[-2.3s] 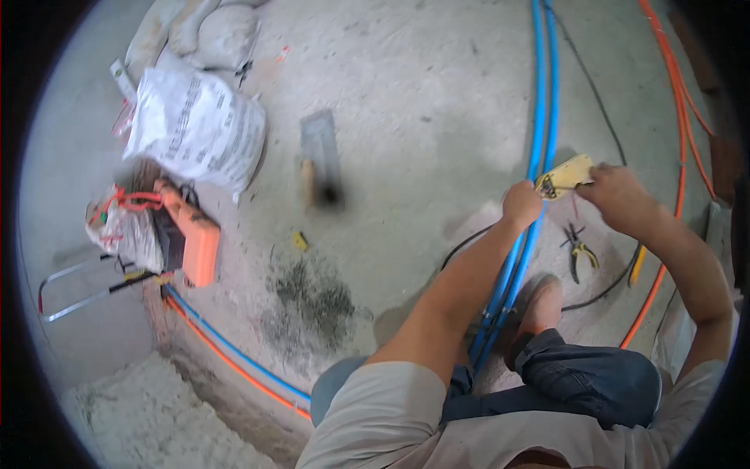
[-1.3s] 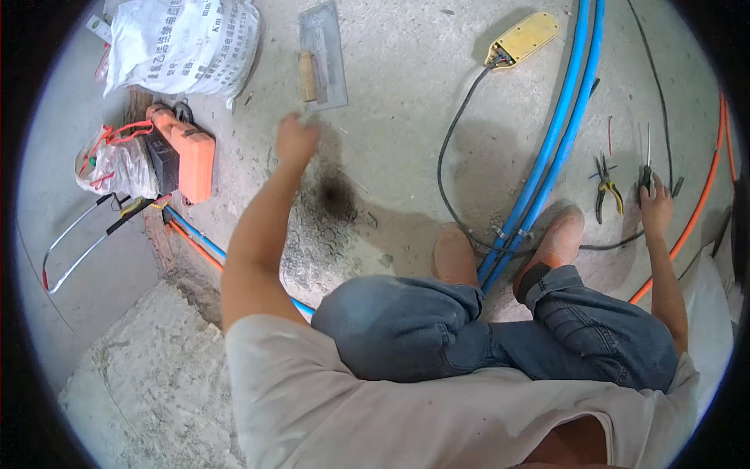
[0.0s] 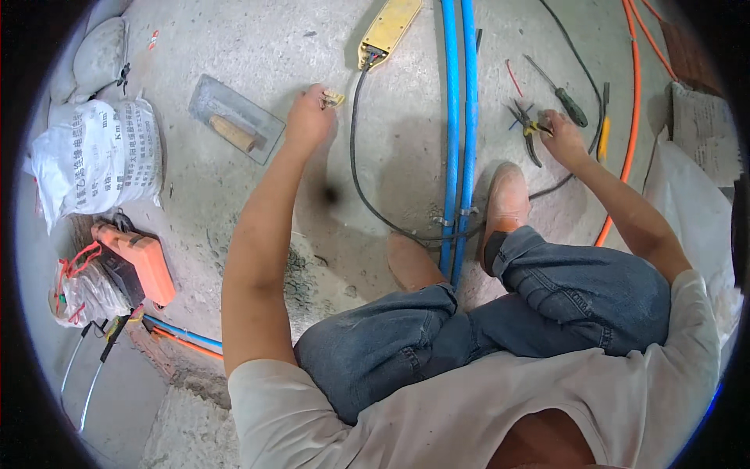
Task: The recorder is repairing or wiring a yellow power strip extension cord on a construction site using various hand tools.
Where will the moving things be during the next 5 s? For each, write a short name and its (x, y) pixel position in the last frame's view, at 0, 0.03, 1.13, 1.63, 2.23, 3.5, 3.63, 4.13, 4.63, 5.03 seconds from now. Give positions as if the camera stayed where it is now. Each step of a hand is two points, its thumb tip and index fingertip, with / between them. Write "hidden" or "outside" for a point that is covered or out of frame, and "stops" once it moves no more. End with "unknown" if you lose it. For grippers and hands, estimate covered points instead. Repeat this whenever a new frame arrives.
small yellow plastic cover: (333, 98) (333, 100) (447, 81) (455, 97) (469, 90) (448, 118) (443, 115) (403, 112) (393, 101) (390, 106)
yellow and black needle-nose pliers: (530, 127) (530, 127) hidden hidden hidden hidden (537, 152) (523, 127) (481, 134) (455, 147)
left hand: (329, 110)/(322, 87) (330, 110)/(322, 87) (398, 102)/(404, 66) (417, 99)/(424, 90) (408, 92)/(417, 76) (432, 130)/(396, 67) (423, 126)/(392, 65) (379, 98)/(388, 91) (374, 100)/(386, 90) (375, 114)/(381, 93)
right hand: (545, 135)/(545, 115) (543, 133)/(543, 114) (438, 78)/(429, 90) (433, 116)/(442, 113) (437, 84)/(431, 103) (443, 110)/(439, 99) (492, 111)/(487, 94) (526, 151)/(531, 123) (507, 164)/(463, 148) (493, 195)/(441, 167)

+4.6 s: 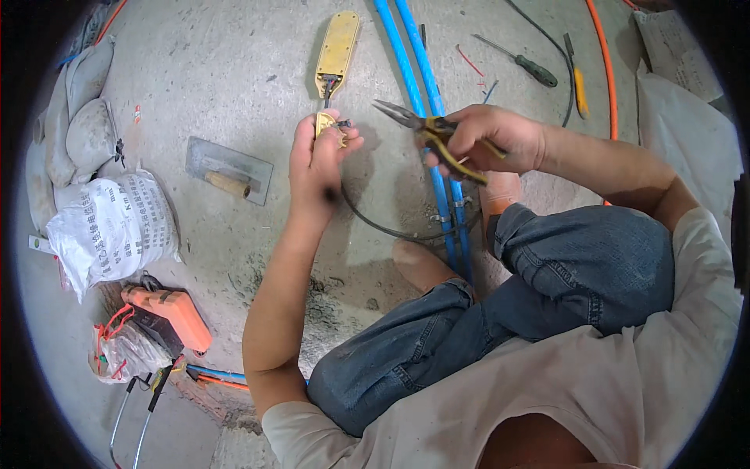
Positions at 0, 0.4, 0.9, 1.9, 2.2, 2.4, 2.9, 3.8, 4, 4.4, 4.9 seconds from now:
small yellow plastic cover: (329, 129) (326, 136) (340, 154) (319, 153) (345, 144) (343, 139) (351, 143) (361, 146) (363, 147) (376, 143) (381, 137)
yellow and black needle-nose pliers: (431, 129) (405, 150) (410, 149) (480, 116) (388, 117) (381, 119) (382, 127) (390, 131) (393, 102) (404, 121) (409, 119)
left hand: (328, 129)/(338, 115) (331, 141)/(332, 120) (327, 137)/(345, 133) (301, 141)/(325, 136) (325, 132)/(351, 129) (312, 125)/(353, 123) (302, 123)/(357, 120) unknown
right hand: (467, 149)/(423, 147) (453, 184)/(403, 172) (443, 175)/(418, 158) (488, 135)/(472, 125) (421, 145)/(379, 100) (415, 139)/(366, 108) (410, 130)/(368, 101) (421, 142)/(380, 113) (406, 126)/(389, 98) (385, 141)/(390, 135) (391, 128)/(392, 136)

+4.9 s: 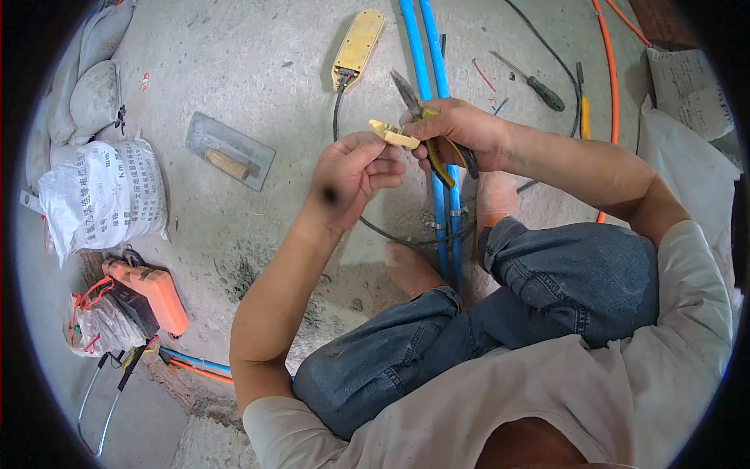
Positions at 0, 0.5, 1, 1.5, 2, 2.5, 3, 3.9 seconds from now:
small yellow plastic cover: (395, 135) (382, 126) (388, 111) (403, 106) (416, 82) (416, 88) stops
yellow and black needle-nose pliers: (427, 120) (423, 118) (427, 109) (471, 128) (457, 82) (431, 80) stops
left hand: (377, 142)/(390, 139) (379, 135)/(386, 143) (383, 129)/(391, 137) (408, 111)/(411, 111) (410, 84)/(408, 82) (410, 89)/(411, 92) stops
right hand: (406, 127)/(405, 135) (400, 126)/(401, 139) (402, 112)/(406, 125) (455, 132)/(453, 127) (468, 114)/(459, 72) (449, 106)/(427, 70) (448, 112)/(426, 74) (448, 100)/(422, 70)

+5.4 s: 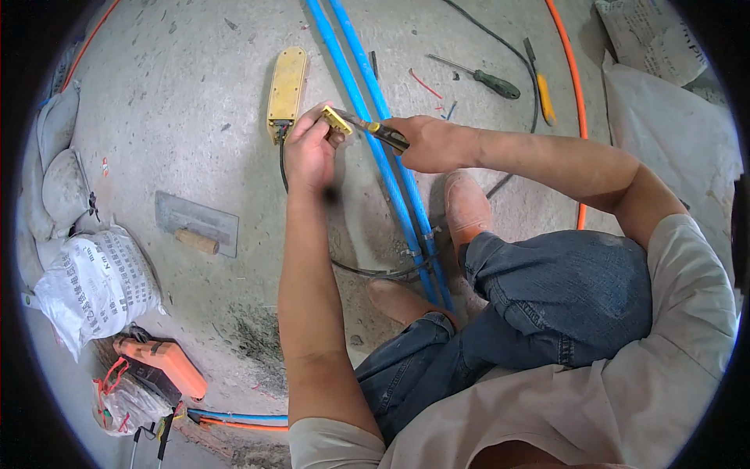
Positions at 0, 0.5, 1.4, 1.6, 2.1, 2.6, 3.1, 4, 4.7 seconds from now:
small yellow plastic cover: (336, 121) (348, 124) (360, 137) (361, 137) (356, 142) (353, 151) (367, 144) (365, 136) (358, 132)
yellow and black needle-nose pliers: (377, 129) (392, 137) (392, 134) (395, 133) (398, 119) (398, 121) (414, 141) (414, 151) (411, 148)
left hand: (326, 121)/(331, 102) (355, 111)/(357, 109) (333, 106)/(363, 116) (330, 105)/(365, 114) (333, 105)/(379, 124) (338, 114)/(376, 138) (348, 110)/(381, 124) (369, 117)/(379, 125) (341, 112)/(368, 122)
right hand: (408, 156)/(390, 140) (413, 170)/(407, 161) (414, 164)/(404, 137) (416, 158)/(402, 131) (427, 129)/(407, 105) (437, 126)/(410, 104) (444, 172)/(423, 147) (438, 182)/(425, 167) (438, 190)/(421, 176)

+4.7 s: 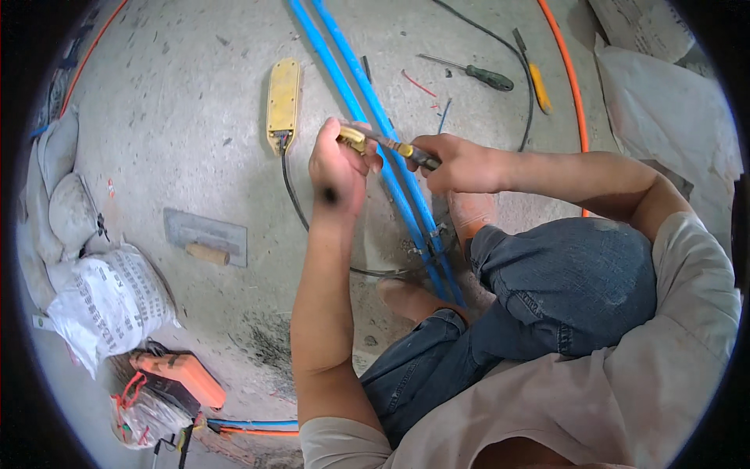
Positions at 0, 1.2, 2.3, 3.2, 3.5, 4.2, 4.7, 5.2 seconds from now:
small yellow plastic cover: (352, 138) (338, 163) (318, 157) (323, 143) (323, 139) (308, 135) (315, 132) (323, 134)
yellow and black needle-nose pliers: (404, 150) (396, 163) (380, 155) (378, 147) (378, 150) (381, 113) (377, 111) (377, 140)
left hand: (333, 120)/(360, 128) (319, 134)/(334, 151) (298, 136)/(319, 121) (302, 129)/(320, 122) (300, 125)/(318, 123) (273, 129)/(307, 108) (278, 120)/(306, 109) (290, 117)/(312, 115)
right hand: (434, 189)/(417, 176) (442, 200)/(420, 194) (412, 184)/(402, 181) (402, 166)/(395, 147) (397, 172)/(394, 151) (394, 130)/(389, 97) (395, 122)/(389, 93) (397, 169)/(392, 151)

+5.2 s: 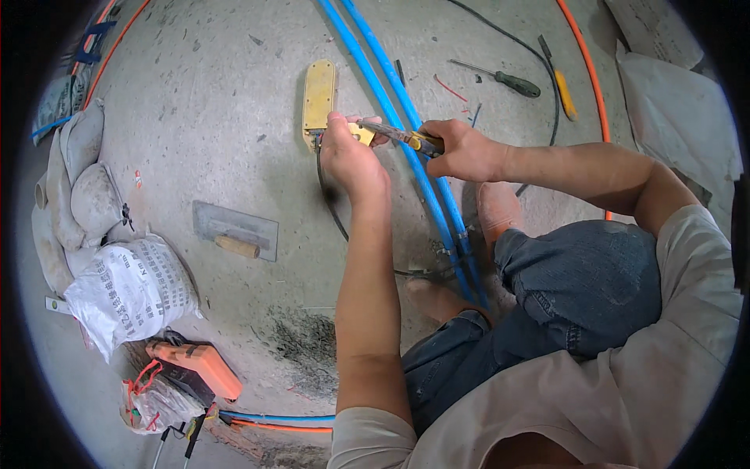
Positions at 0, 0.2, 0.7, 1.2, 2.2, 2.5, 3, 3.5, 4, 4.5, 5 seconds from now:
small yellow plastic cover: (362, 134) (362, 131) (373, 133) (364, 137) (360, 146) (360, 142) (360, 135) (355, 133) (335, 136) (318, 139) (302, 143)
yellow and black needle-nose pliers: (414, 141) (411, 143) (414, 130) (406, 150) (455, 102) (464, 106) (455, 107) (446, 113) (431, 124) stops
left hand: (331, 115)/(351, 115) (333, 114)/(357, 115) (346, 125)/(366, 121) (335, 126)/(358, 124) (326, 142)/(353, 130) (329, 134)/(356, 124) (330, 131)/(356, 120) (344, 144)/(351, 138) (312, 153)/(311, 152) (313, 152)/(314, 153) (295, 149)/(306, 149)
right hand: (433, 170)/(428, 153) (430, 171)/(423, 152) (438, 138)/(430, 116) (426, 164)/(426, 150) (461, 123)/(463, 116) (475, 127)/(480, 110) (458, 112)/(457, 88) (363, 133)/(363, 134) (318, 131)/(326, 134) (317, 133)/(328, 128) (286, 132)/(296, 134)

